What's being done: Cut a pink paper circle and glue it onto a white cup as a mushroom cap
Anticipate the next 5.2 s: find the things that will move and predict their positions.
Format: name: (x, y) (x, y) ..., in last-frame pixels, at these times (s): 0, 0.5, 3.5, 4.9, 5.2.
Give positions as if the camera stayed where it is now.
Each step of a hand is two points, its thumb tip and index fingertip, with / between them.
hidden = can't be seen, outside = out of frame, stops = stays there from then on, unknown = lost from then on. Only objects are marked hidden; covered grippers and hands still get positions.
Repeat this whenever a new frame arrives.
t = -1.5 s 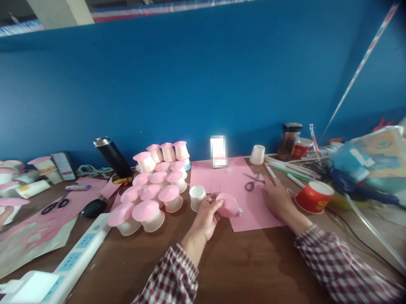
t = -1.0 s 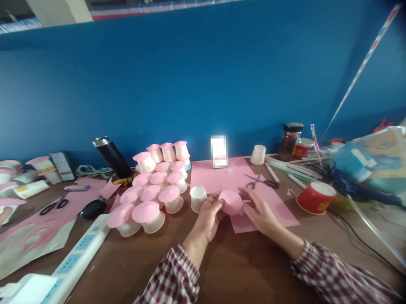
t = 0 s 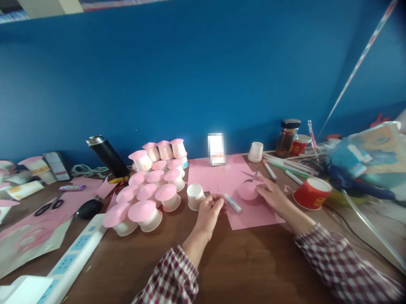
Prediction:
pink paper circle cap: (248, 191) (245, 191) (239, 177) stops
white glue stick: (233, 203) (233, 203) (233, 203) (232, 201) (235, 192)
left hand: (224, 197)/(223, 197) (234, 207)/(235, 209) (244, 231)/(245, 232) (203, 199)/(188, 191) (203, 200)/(190, 191)
right hand: (257, 188)/(253, 179) (253, 189)/(249, 181) (256, 190)/(255, 186) (233, 202)/(235, 201) (240, 189)/(238, 193)

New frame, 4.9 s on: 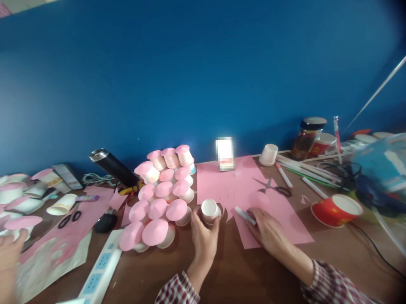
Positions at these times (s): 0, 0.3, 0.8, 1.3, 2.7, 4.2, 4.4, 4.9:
white paper cup: (211, 212) (211, 212) (221, 214) (222, 214) (224, 219) (221, 216) stops
white glue stick: (246, 216) (248, 208) (248, 189) (245, 191) (241, 201) (242, 203) (243, 202) (245, 199)
left hand: (215, 217)/(199, 207) (216, 219)/(201, 208) (210, 207)/(223, 205) (219, 214)/(220, 202) (225, 221)/(223, 206) (222, 218)/(222, 206) (222, 219)/(221, 206) (222, 218)/(218, 204)
right hand: (247, 219)/(249, 217) (255, 208)/(252, 210) (256, 183)/(253, 190) (246, 189)/(246, 192) (240, 198)/(242, 204) (240, 199)/(242, 205) (242, 198)/(244, 205) (244, 196)/(246, 203)

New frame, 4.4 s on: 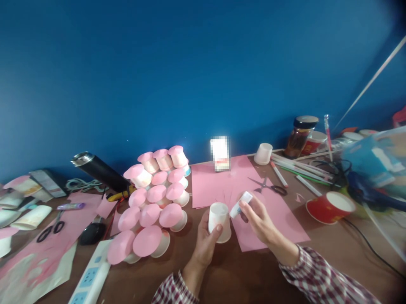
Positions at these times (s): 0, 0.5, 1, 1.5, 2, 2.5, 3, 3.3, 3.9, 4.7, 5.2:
left hand: (220, 223)/(217, 209) (219, 222)/(214, 207) (214, 219)/(220, 208) (215, 221)/(218, 209) (223, 225)/(215, 208) (222, 223)/(213, 207) (221, 224)/(216, 209) (221, 224)/(218, 209) (213, 219)/(216, 208) (209, 219)/(212, 208) (209, 219)/(212, 209)
right hand: (239, 200)/(241, 207) (242, 198)/(243, 205) (237, 208)/(236, 208) (241, 204)/(239, 204) (243, 203)/(242, 203) (240, 202)/(240, 205) (240, 201)/(240, 205) (239, 202)/(238, 203) (240, 208)/(239, 207) (239, 207)/(239, 207) (240, 205)/(239, 204)

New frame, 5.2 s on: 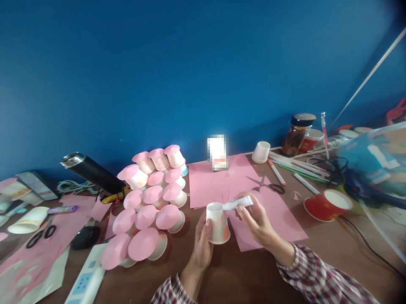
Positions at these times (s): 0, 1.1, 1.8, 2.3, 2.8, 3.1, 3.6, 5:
white glue stick: (238, 203) (242, 203) (253, 197) (264, 209) (274, 218) (278, 214) stops
left hand: (207, 220)/(210, 209) (208, 221)/(211, 209) (208, 222)/(208, 208) (204, 224)/(211, 212) (207, 228)/(210, 211) (217, 229)/(218, 213) (221, 229)/(220, 213) (221, 231)/(218, 214)
right hand: (238, 205)/(237, 204) (242, 200)/(240, 203) (251, 196)/(251, 197) (263, 213)/(259, 204) (277, 220)/(271, 213) (260, 228)/(249, 217) (243, 228)/(227, 220) (238, 227)/(224, 219)

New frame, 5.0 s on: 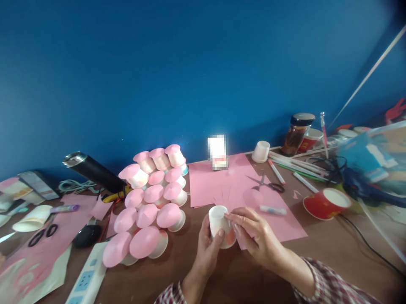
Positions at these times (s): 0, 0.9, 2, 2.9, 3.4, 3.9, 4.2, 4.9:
pink paper circle cap: (252, 198) (252, 198) (252, 198) (253, 198) (249, 197) (242, 199) (221, 227) (216, 219)
white paper cup: (221, 225) (222, 226) (215, 223) (215, 225) (215, 226) (219, 235) stops
left hand: (221, 229)/(219, 213) (222, 229)/(216, 211) (221, 229)/(211, 212) (218, 233)/(210, 212) (220, 235)/(209, 212) (206, 251)/(203, 234) (205, 238)/(204, 227) (211, 219)/(206, 222)
right hand: (238, 225)/(225, 216) (238, 218)/(232, 219) (253, 204)/(249, 197) (253, 197)/(258, 191) (252, 199)/(253, 195) (248, 211)/(246, 206) (232, 231)/(237, 232) (223, 216)/(222, 207)

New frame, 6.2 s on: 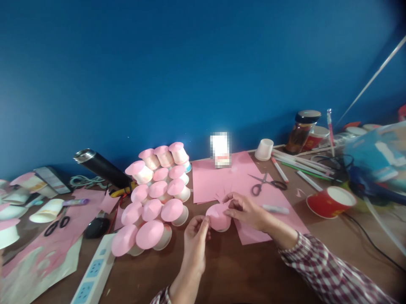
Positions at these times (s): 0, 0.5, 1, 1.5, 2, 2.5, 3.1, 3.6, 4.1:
left hand: (208, 216)/(208, 222) (210, 214)/(209, 219) (211, 213)/(211, 214) stops
right hand: (225, 211)/(225, 204) (225, 210)/(224, 203) (225, 209)/(225, 203) (224, 215)/(223, 204) (223, 218)/(223, 205) (223, 219)/(223, 204) (226, 211)/(224, 205) (226, 209)/(224, 206) (226, 230)/(222, 209)

